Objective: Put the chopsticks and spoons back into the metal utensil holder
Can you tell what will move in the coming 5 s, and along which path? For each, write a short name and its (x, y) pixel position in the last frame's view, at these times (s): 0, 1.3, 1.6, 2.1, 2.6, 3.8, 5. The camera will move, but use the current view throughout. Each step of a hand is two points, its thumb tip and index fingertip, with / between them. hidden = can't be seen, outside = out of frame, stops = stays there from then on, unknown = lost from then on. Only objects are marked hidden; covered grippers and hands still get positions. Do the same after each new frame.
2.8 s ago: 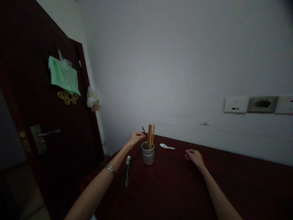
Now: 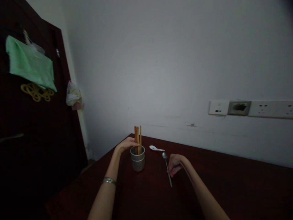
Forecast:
long-handled metal spoon: (168, 169) (165, 174) stops
dark brown chopstick: (136, 139) hidden (132, 138) (118, 121) (134, 129) (99, 176) hidden
dark brown chopstick: hidden hidden (133, 137) (119, 119) (140, 135) hidden (145, 197)
right hand: (167, 173)/(169, 171) (163, 166)/(167, 170) (163, 163)/(167, 167) (157, 146)/(158, 149) (141, 142)/(138, 143) unknown

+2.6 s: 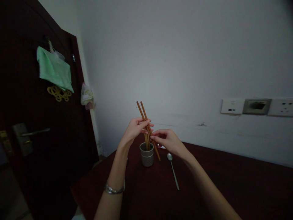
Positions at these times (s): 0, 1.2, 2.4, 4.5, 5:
dark brown chopstick: (146, 125) (113, 168) hidden hidden (122, 155)
dark brown chopstick: (151, 131) hidden (155, 187) stops
left hand: (151, 122)/(152, 122) (121, 162)/(121, 158) (148, 138)/(147, 139) unknown

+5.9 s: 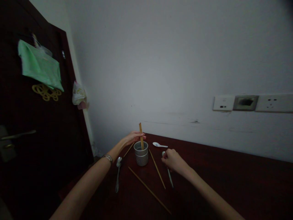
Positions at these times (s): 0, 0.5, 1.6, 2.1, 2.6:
light bamboo chopstick: (141, 136) (140, 121) (150, 132) (150, 140) (148, 140)
light bamboo chopstick: (142, 136) (142, 121) (185, 151) (182, 153) (180, 153)
left hand: (144, 135)/(145, 135) (140, 113)/(141, 114) (155, 132)/(155, 133) (154, 139)/(154, 140) (152, 136)/(151, 136)
right hand: (163, 159)/(165, 164) (161, 135)/(159, 135) (188, 156)/(188, 156) (186, 157)/(185, 157) (183, 151)/(184, 155)

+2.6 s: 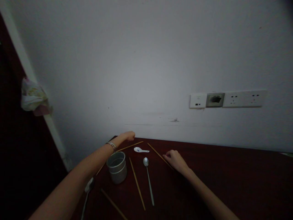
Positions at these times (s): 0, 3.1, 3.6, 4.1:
light bamboo chopstick: hidden (108, 159) (111, 162) (114, 166)
left hand: (133, 141)/(131, 142) (111, 159)/(108, 161) unknown
right hand: (164, 156)/(166, 159) (172, 154)/(171, 159) stops

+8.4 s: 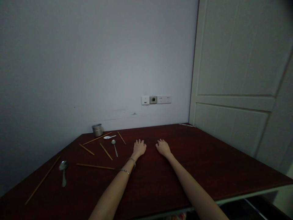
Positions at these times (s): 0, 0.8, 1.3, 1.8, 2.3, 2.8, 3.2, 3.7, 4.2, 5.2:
dark brown chopstick: (43, 180) (43, 180) (43, 180) (43, 180) (44, 176) (57, 157) (102, 137) (140, 144) (142, 146) (140, 154)
dark brown chopstick: (98, 167) (98, 167) (98, 167) (98, 167) (95, 166) (98, 160) (127, 142) (145, 144) (144, 147) (141, 154)
left hand: (145, 144)/(143, 141) (143, 144)/(143, 140) (94, 133)/(94, 133) (60, 164)/(57, 162) (55, 167)/(53, 166) (64, 148)/(62, 151) (105, 130)/(105, 131) (139, 136)/(139, 136) (142, 138)/(141, 139) (140, 143)/(138, 145)
right hand: (157, 144)/(158, 142) (157, 144)/(157, 141) (115, 152)/(113, 151) (94, 169)/(96, 166) (96, 167)/(95, 167) (99, 161)/(97, 162) (126, 139)/(125, 139) (144, 140)/(144, 141) (142, 143)/(142, 143) (139, 148)/(139, 149)

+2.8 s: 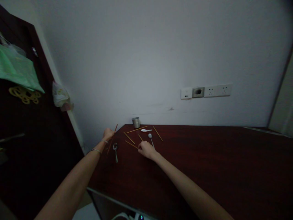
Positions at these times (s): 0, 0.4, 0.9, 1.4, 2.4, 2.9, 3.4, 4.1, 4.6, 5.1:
dark brown chopstick: (112, 139) (142, 129) (182, 143) (185, 147) (181, 154) (177, 158) (177, 160) (176, 157) stops
dark brown chopstick: (139, 149) (165, 138) (186, 144) (184, 147) (181, 154) (178, 158) stops
left hand: (116, 133)/(114, 134) (144, 122)/(144, 124) (180, 134)/(179, 134) (183, 137)/(181, 137) (179, 142)/(178, 143) (178, 147)/(175, 147) (177, 148)/(175, 147) (173, 140)/(170, 142) (136, 127)/(135, 128) unknown
right hand: (140, 150)/(138, 150) (164, 134)/(163, 135) (186, 140)/(186, 140) (184, 142)/(184, 143) (179, 148)/(180, 148) (178, 153)/(180, 154) (181, 152)/(182, 153) (181, 140)/(181, 142) (151, 137)/(150, 138) (143, 142)/(143, 141)

